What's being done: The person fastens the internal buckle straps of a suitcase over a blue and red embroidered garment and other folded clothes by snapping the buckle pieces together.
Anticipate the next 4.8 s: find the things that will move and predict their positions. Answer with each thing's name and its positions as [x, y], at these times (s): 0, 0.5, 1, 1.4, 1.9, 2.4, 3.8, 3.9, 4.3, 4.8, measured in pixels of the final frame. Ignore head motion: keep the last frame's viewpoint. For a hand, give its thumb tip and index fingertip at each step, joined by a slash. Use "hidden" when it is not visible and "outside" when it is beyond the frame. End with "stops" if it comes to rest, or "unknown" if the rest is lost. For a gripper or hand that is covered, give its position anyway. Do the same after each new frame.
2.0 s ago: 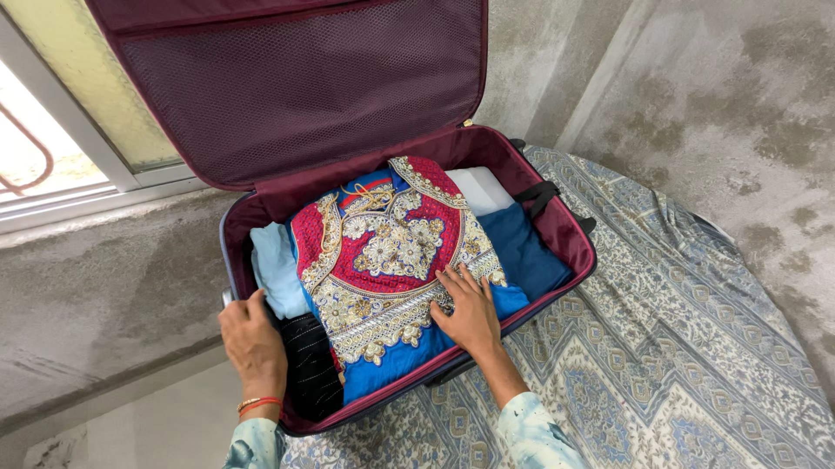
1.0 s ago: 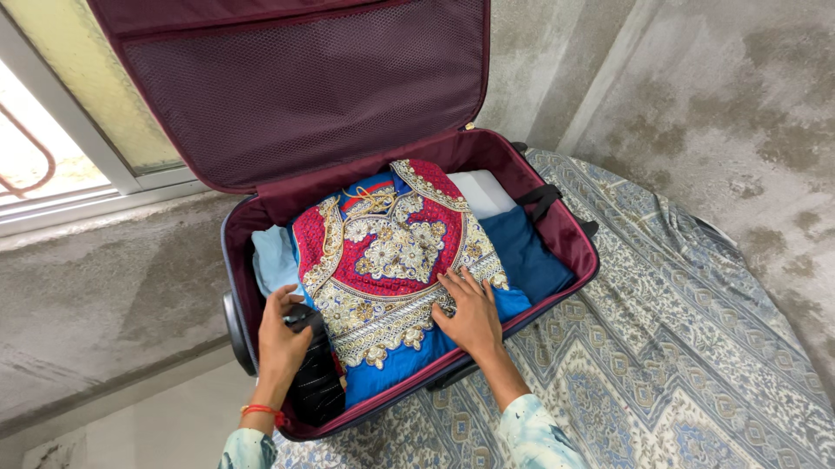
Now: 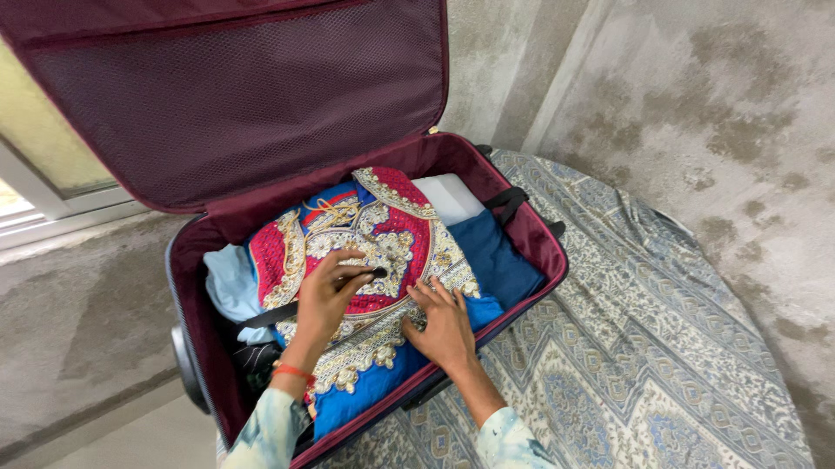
black strap with round buckle plug: [282, 313] [329, 290] [331, 293] [330, 294] [341, 287] stops
black strap with buckle socket: [510, 198] [510, 198] [510, 198] [510, 198] [510, 198] [510, 198] [466, 216] [479, 208] [476, 209] [458, 228]
left hand: [368, 278]/[361, 255] [417, 241]/[402, 228] [406, 253]/[400, 248] [405, 255]/[399, 250] [422, 246]/[410, 240] [425, 253]/[415, 249] stops
right hand: [403, 320]/[410, 287] [406, 317]/[412, 287] [407, 309]/[406, 293] [451, 251]/[451, 238] [431, 266]/[438, 249] [440, 260]/[442, 247] [467, 225]/[474, 199] [460, 231]/[456, 203] [456, 226]/[454, 212] [439, 244]/[437, 237]

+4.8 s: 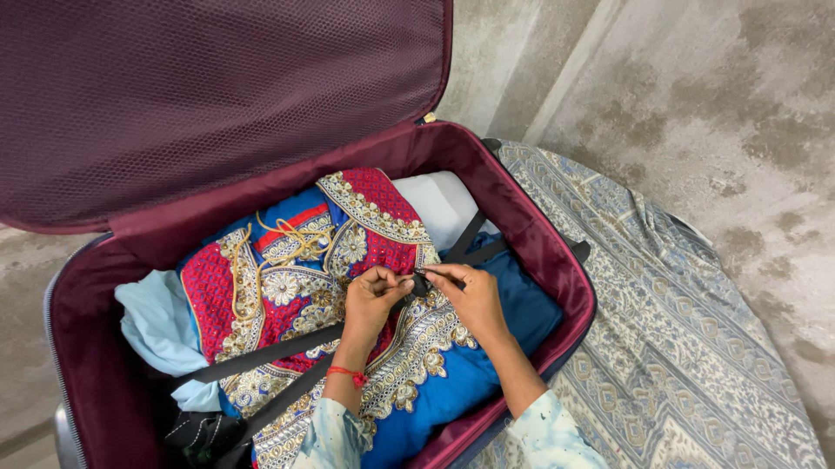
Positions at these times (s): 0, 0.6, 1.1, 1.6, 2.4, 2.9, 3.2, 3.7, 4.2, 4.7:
black strap with round buckle plug: [308, 341] [307, 343] [307, 344] [300, 346] [300, 350] [287, 349] stops
black strap with buckle socket: [457, 254] [455, 256] [459, 257] [463, 256] [468, 257] [474, 250] [476, 255] [453, 260] [460, 252] [459, 250]
left hand: [408, 285]/[395, 285] [405, 285]/[392, 281] [398, 282]/[394, 269] [398, 306]/[385, 293] [382, 301]/[380, 305] [375, 295]/[364, 281] [377, 295]/[366, 287] [381, 292]/[369, 282] [378, 291]/[382, 283] [377, 290]/[381, 286]
right hand: [433, 278]/[430, 267] [419, 298]/[415, 269] [412, 302]/[411, 271] [411, 305]/[410, 272] [437, 292]/[425, 273] [453, 286]/[444, 256] [452, 278]/[448, 263] [418, 287]/[414, 276] [407, 281]/[412, 267] [407, 276]/[425, 268]

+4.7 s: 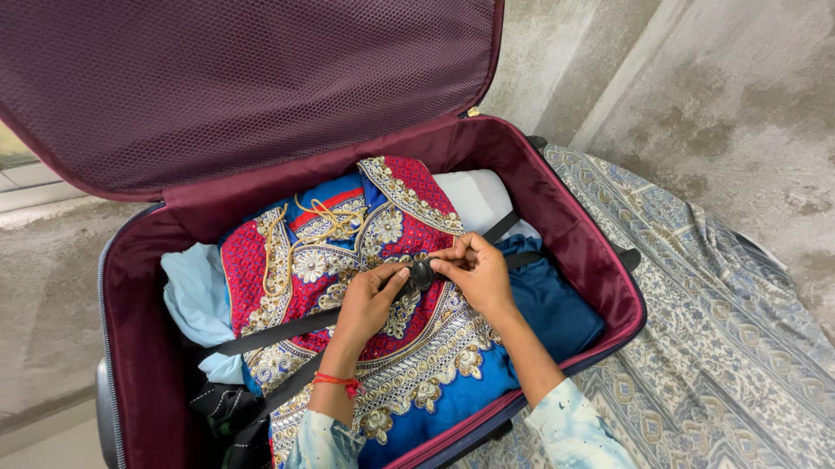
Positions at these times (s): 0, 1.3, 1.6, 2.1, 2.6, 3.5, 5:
left hand: [406, 273]/[410, 270] [409, 273]/[414, 276] [407, 271]/[415, 273] [393, 263]/[404, 264] [413, 276]/[424, 277] stops
right hand: [436, 262]/[456, 255] [440, 262]/[450, 260] [432, 279]/[427, 261] [450, 265]/[442, 258] [439, 286]/[437, 268] [437, 291]/[431, 276] [469, 278]/[466, 266]

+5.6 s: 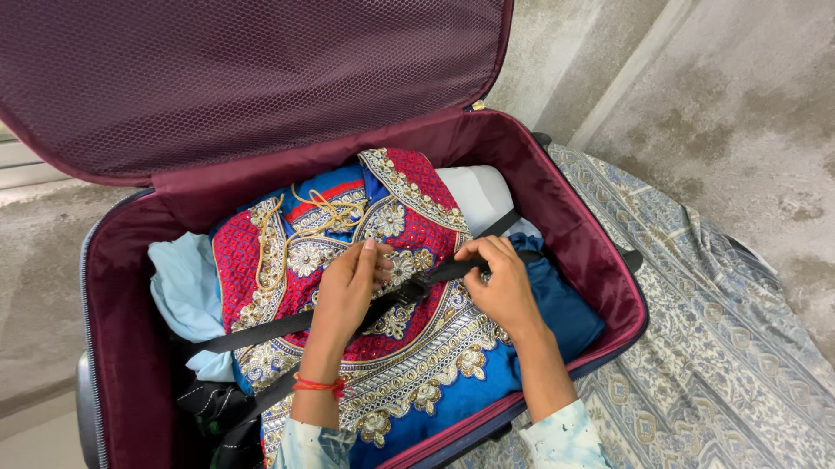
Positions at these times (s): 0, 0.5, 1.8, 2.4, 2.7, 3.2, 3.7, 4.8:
black strap with round buckle plug: [295, 323] [294, 323] [286, 330] [285, 330] [281, 322] [276, 315] [281, 326] [292, 326]
black strap with buckle socket: [470, 263] [463, 264] [485, 239] [486, 236] [492, 233] [495, 234] [489, 247] [484, 245]
left hand: [370, 242]/[390, 252] [408, 325]/[407, 276] [397, 278]/[413, 269] [392, 288]/[402, 286] [376, 277]/[380, 271] [380, 261]/[387, 251] [402, 286]/[411, 283] [411, 289]/[414, 280]
right hand: [473, 269]/[462, 254] [462, 282]/[450, 247] [424, 295]/[422, 263] [430, 275]/[426, 246] [432, 282]/[431, 245] [445, 257]/[450, 248] [433, 288]/[428, 269] [423, 283]/[417, 267]

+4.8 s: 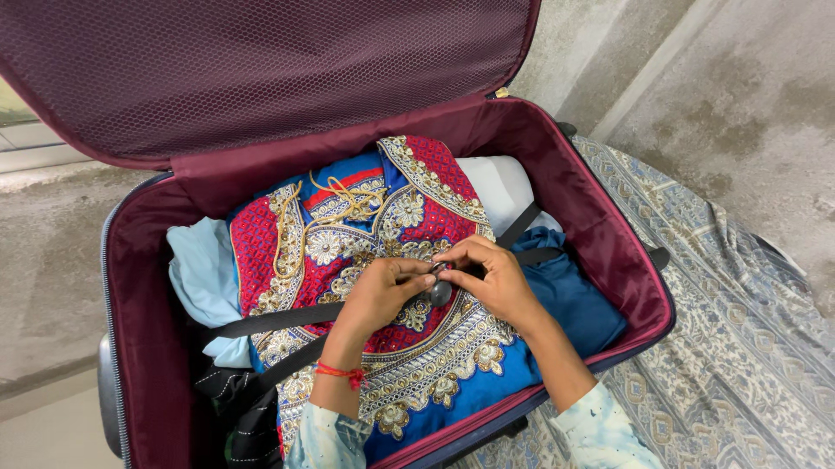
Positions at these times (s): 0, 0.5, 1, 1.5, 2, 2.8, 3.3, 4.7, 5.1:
black strap with buckle socket: [508, 238] [506, 232] [505, 231] [507, 232] [513, 229] [540, 214] [536, 214] [514, 222] [510, 228]
left hand: [431, 281]/[433, 273] [423, 266]/[427, 254] [412, 269]/[429, 266] [412, 258]/[422, 240] [420, 259]/[422, 238] [419, 254]/[418, 242] [431, 255]/[432, 245] [426, 255]/[423, 242] [423, 252]/[422, 239]
right hand: [443, 276]/[438, 259] [452, 272]/[443, 248] [456, 285]/[446, 253] [465, 274]/[464, 261] [465, 264]/[464, 248] [502, 234]/[503, 225] [507, 241]/[500, 231] [470, 242]/[460, 235] [455, 264]/[459, 249]

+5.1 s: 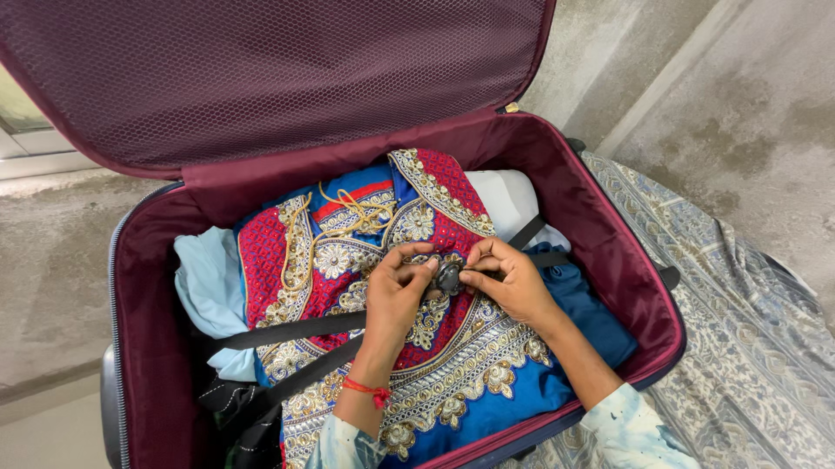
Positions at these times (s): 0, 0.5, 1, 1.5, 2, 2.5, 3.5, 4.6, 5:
black strap with buckle socket: [519, 241] [519, 244] [521, 241] [517, 246] [495, 268] [504, 262] [506, 246] [486, 267] [481, 270]
left hand: [432, 263]/[431, 251] [439, 271]/[444, 268] [436, 271]/[437, 268] [429, 272]/[426, 268] [437, 268]/[421, 288] [401, 245]/[409, 257] [388, 240]/[410, 258] [433, 304]/[437, 260] [438, 312]/[431, 262]
right hand: [464, 276]/[468, 261] [468, 277]/[463, 265] [464, 277]/[461, 270] [462, 276]/[450, 266] [500, 235]/[486, 231] [525, 228]/[514, 218] [458, 294]/[455, 275] [462, 293]/[461, 260] [459, 299]/[455, 263]

